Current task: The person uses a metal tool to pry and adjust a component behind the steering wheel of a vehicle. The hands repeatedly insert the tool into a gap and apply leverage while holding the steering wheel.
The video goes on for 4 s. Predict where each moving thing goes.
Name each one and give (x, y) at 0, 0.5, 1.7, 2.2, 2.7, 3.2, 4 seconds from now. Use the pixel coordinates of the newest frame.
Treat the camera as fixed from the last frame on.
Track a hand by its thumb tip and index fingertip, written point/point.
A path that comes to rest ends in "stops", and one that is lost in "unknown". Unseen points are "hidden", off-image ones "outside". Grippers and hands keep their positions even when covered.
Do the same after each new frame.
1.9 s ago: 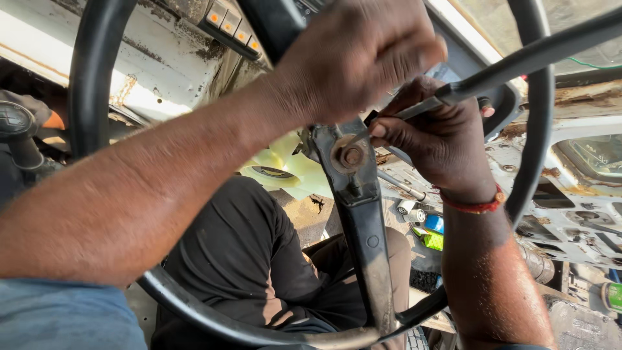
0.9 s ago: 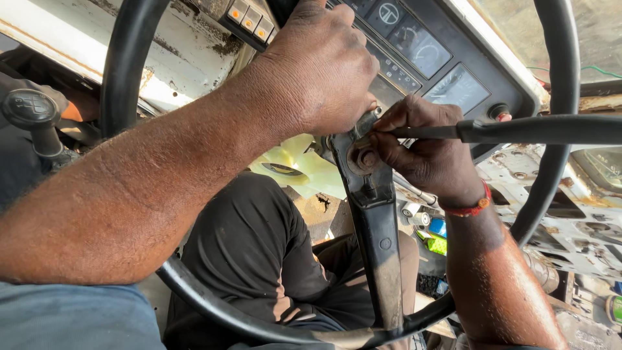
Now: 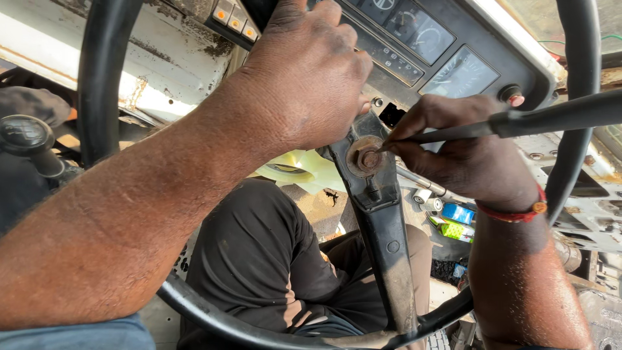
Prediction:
black-handled knife: (515, 122) (504, 111) (443, 252) (525, 165) (522, 163) (474, 258) (463, 257)
right hand: (398, 147)/(402, 139) (385, 153)/(396, 144) (374, 192)/(369, 179) (408, 162)/(410, 153) (398, 160)/(400, 150) (392, 184)/(398, 176) (390, 176)/(393, 172)

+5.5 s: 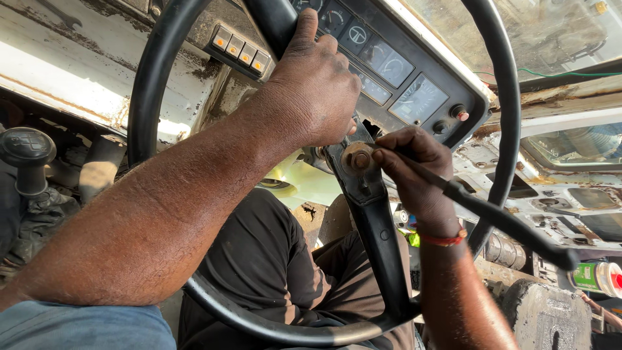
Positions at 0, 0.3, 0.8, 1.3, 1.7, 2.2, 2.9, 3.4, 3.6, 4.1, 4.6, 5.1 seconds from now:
black-handled knife: (463, 197) (478, 140) (467, 135) (468, 136) (471, 140) (471, 141) (472, 140) (476, 146) (468, 148) (462, 148) (500, 140) (483, 135)
left hand: (345, 124)/(323, 87) (346, 127)/(321, 91) (350, 124)/(329, 88) (346, 123)/(334, 83) (345, 125)/(332, 85) (345, 126)/(332, 84) (346, 124)/(333, 86) (345, 124)/(331, 83) (347, 123)/(331, 83) (346, 126)/(335, 79) (346, 126)/(331, 84) (348, 126)/(332, 85)
right hand: (376, 151)/(381, 145) (380, 143)/(391, 135) (382, 136)/(394, 135) (385, 137)/(393, 136) (386, 137)/(394, 136) (390, 135)/(395, 135) (387, 135)/(395, 136) (384, 140)/(391, 141) (378, 143)/(384, 142) (373, 144)/(381, 142) (409, 132)/(416, 133) (393, 150)/(397, 149)

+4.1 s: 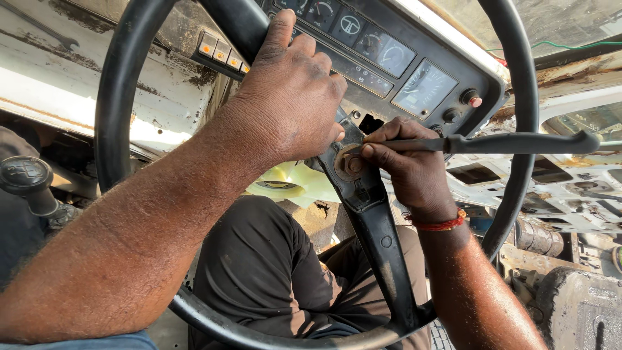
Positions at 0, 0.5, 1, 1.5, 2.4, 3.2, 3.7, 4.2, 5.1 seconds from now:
black-handled knife: (464, 144) (507, 134) (488, 128) (493, 144) (461, 186) (554, 203) (479, 160) (451, 189) (452, 188)
left hand: (337, 127)/(322, 78) (337, 128)/(318, 83) (339, 128)/(320, 85) (335, 134)/(315, 89) (338, 134)/(317, 89) (350, 137)/(353, 115) (323, 139)/(311, 93) (318, 147)/(313, 93) (320, 147)/(317, 91)
right hand: (367, 146)/(375, 143) (404, 130)/(413, 130) (389, 151)/(393, 149) (396, 127)/(392, 128) (369, 150)/(370, 148) (544, 107)/(541, 109) (380, 144)/(382, 141) (364, 155)/(369, 150) (361, 160)/(370, 154)

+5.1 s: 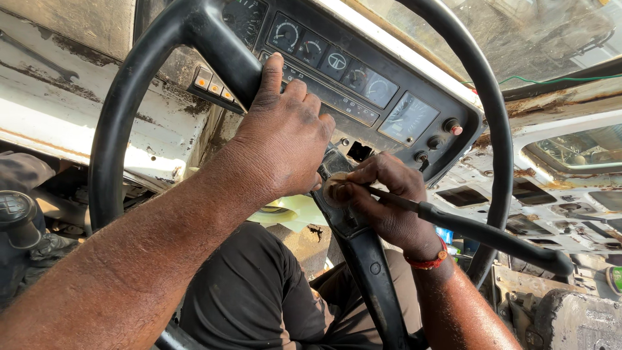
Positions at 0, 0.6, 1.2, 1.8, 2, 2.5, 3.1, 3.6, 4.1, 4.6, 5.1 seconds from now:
black-handled knife: (436, 215) (454, 208) (451, 203) (442, 198) (445, 196) (451, 185) (440, 162) (427, 134) (413, 122) stops
left hand: (309, 175)/(305, 122) (316, 180)/(306, 122) (322, 152)/(304, 123) (312, 146)/(306, 122) (315, 150)/(304, 125) (320, 153)/(306, 123) (323, 154)/(306, 125) (321, 153)/(308, 122) (314, 150)/(306, 123) (324, 156)/(308, 120) (322, 156)/(305, 125)
right hand: (348, 187)/(356, 183) (364, 175)/(369, 170) (362, 179)/(363, 175) (356, 182)/(354, 175) (355, 181)/(354, 174) (364, 179)/(374, 172) (372, 167)/(374, 159) (369, 158)/(368, 154) (359, 157)/(356, 156) stops

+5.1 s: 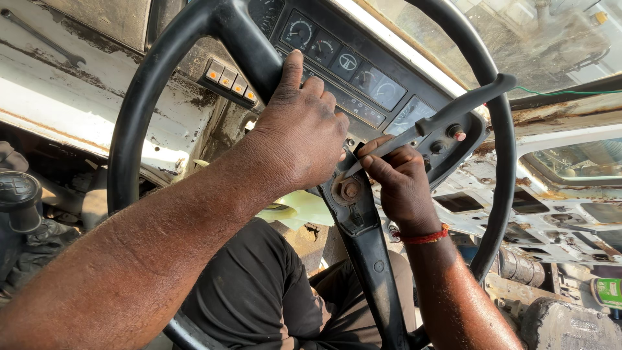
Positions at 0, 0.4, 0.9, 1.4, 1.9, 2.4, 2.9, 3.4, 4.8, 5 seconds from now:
black-handled knife: (429, 124) (435, 122) (428, 126) (443, 124) (438, 124) (446, 124) (445, 130) (454, 130) (458, 133) (444, 137)
left hand: (335, 151)/(320, 120) (333, 150)/(319, 119) (335, 149)/(321, 118) (335, 150)/(319, 119) (326, 145)/(317, 119) (327, 146)/(319, 119) (323, 139)/(318, 116) stops

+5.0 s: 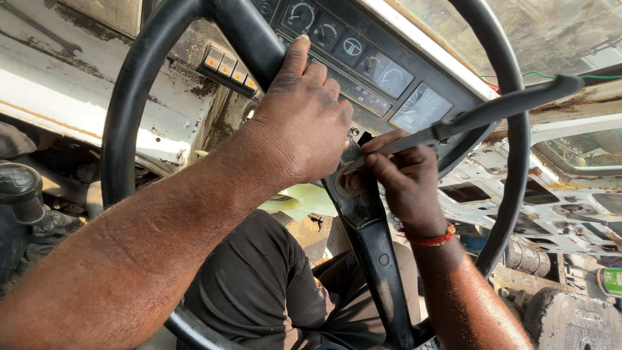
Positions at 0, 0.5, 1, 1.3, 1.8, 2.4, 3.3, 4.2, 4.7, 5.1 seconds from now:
black-handled knife: (451, 127) (466, 126) (465, 129) (469, 139) (464, 139) (470, 141) (474, 139) (466, 133) (469, 132) (456, 137)
left hand: (327, 132)/(322, 107) (329, 133)/(320, 107) (335, 137)/(318, 110) (337, 139)/(323, 106) (339, 140)/(321, 109) (329, 138)/(319, 111) (336, 141)/(319, 109) (342, 149)/(323, 105) stops
right hand: (371, 156)/(371, 151) (387, 147)/(386, 144) (382, 150)/(381, 146) (382, 152)/(381, 149) (384, 153)/(383, 150) (381, 153)/(382, 150) (381, 154)/(381, 150) (379, 153)/(380, 149) (377, 154)/(377, 149) (371, 158)/(370, 154)

